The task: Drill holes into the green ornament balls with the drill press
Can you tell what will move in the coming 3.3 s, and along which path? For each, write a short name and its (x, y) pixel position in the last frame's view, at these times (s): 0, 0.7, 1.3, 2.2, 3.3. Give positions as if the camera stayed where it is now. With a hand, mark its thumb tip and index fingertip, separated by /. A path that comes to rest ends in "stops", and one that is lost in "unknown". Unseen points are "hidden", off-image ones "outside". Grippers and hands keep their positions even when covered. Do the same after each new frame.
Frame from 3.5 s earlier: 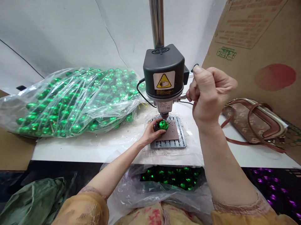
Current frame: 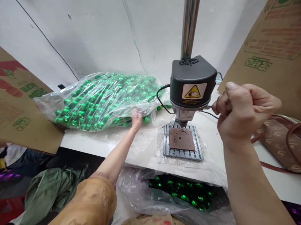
green ornament ball: hidden (157, 112) (163, 123) (178, 130) (182, 134)
left hand: (144, 109)/(142, 112) (161, 120)/(163, 118) (163, 119)/(161, 118) (180, 131)/(175, 124) (186, 140)/(180, 129)
right hand: (227, 85)/(227, 109) (227, 85)/(228, 110) (228, 85)/(230, 110) (232, 83)/(231, 111) (228, 103)/(231, 127)

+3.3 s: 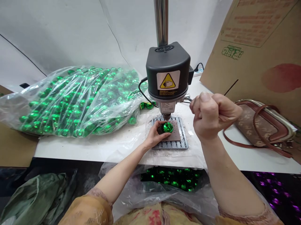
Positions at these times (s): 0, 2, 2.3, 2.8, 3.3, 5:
green ornament ball: (149, 105) (150, 105) (153, 120) (165, 125) (166, 127) (168, 129)
left hand: (172, 133)/(166, 123) (155, 105)/(153, 102) (153, 121)/(150, 114) (166, 128)/(163, 119) (169, 131)/(165, 121) (172, 132)/(166, 122)
right hand: (202, 93)/(207, 117) (200, 73)/(204, 100) (202, 72)/(204, 100) (203, 73)/(206, 102) (202, 75)/(206, 103) (200, 91)/(206, 115)

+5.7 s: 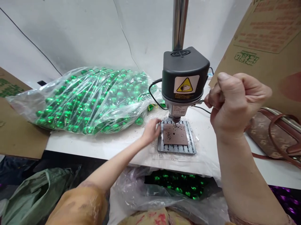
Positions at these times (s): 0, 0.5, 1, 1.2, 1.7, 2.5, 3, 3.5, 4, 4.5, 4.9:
drill press feed lever: (205, 101) (205, 100) (205, 102) (205, 103) (206, 104) (205, 105) (204, 108) (205, 105) (205, 100) (203, 97) (205, 97)
green ornament ball: (150, 108) (155, 116) (161, 126) (162, 126) (174, 130) (176, 131) (177, 131) (176, 132) (171, 184) hidden hidden
right hand: (219, 77)/(223, 101) (221, 77)/(222, 103) (221, 77)/(223, 103) (221, 77)/(224, 103) (227, 73)/(223, 103) (223, 98)/(227, 124) (216, 111)/(219, 131) (217, 98)/(221, 122) (217, 69)/(229, 93) (216, 70)/(224, 93) (217, 70)/(225, 94)

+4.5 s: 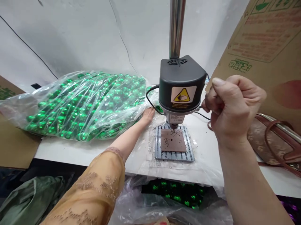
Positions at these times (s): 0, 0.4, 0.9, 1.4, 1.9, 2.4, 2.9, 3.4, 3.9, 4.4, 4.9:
drill press feed lever: (201, 107) (203, 107) (204, 109) (206, 111) (206, 112) (206, 113) (205, 116) (204, 114) (203, 110) stops
green ornament ball: hidden hidden (159, 131) (169, 134) (172, 137) (174, 137) (174, 137) (174, 137) (177, 189) hidden hidden
right hand: (214, 81)/(223, 104) (214, 81)/(223, 104) (216, 80)/(225, 104) (225, 75)/(225, 104) (228, 74)/(227, 104) (222, 89)/(226, 115) (218, 117)/(220, 137) (217, 100)/(219, 127) (219, 80)/(221, 108) (220, 81)/(223, 109) (222, 81)/(221, 110)

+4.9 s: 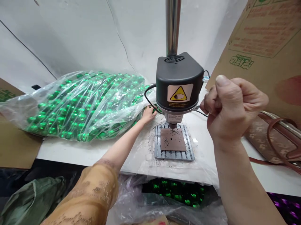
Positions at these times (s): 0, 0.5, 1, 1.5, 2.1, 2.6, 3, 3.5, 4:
drill press feed lever: (200, 107) (201, 109) (204, 111) (205, 112) (203, 111) (203, 112) (204, 111) (201, 112) (201, 114)
green ornament ball: hidden (160, 133) (170, 134) (172, 136) (172, 135) (170, 134) (173, 135) stops
right hand: (220, 78)/(220, 108) (221, 78)/(219, 108) (227, 75)/(221, 107) (227, 77)/(224, 110) (227, 80)/(224, 112) (225, 80)/(222, 112) (221, 82)/(222, 111) (221, 103)/(225, 129) (214, 115)/(222, 135)

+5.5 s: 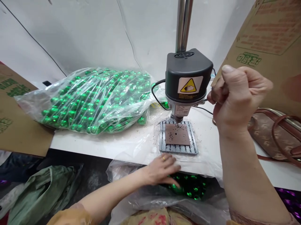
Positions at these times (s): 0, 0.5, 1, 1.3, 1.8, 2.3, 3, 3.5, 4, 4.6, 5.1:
drill press feed lever: (208, 99) (206, 97) (206, 98) (208, 98) (209, 100) (209, 100) (208, 104) (208, 107) (209, 104) (209, 101) (204, 99)
green ornament ball: hidden hidden hidden (160, 117) (173, 127) (175, 130) (177, 131) (177, 131) (177, 130) hidden hidden
left hand: (176, 176)/(183, 168) (166, 108)/(166, 105) unknown
right hand: (224, 69)/(228, 94) (223, 70)/(227, 94) (224, 70)/(227, 95) (225, 70)/(227, 95) (229, 67)/(228, 96) (234, 66)/(227, 96) (226, 95)/(230, 120) (216, 112)/(224, 129) (225, 95)/(227, 120) (224, 68)/(227, 93) (218, 72)/(226, 96)

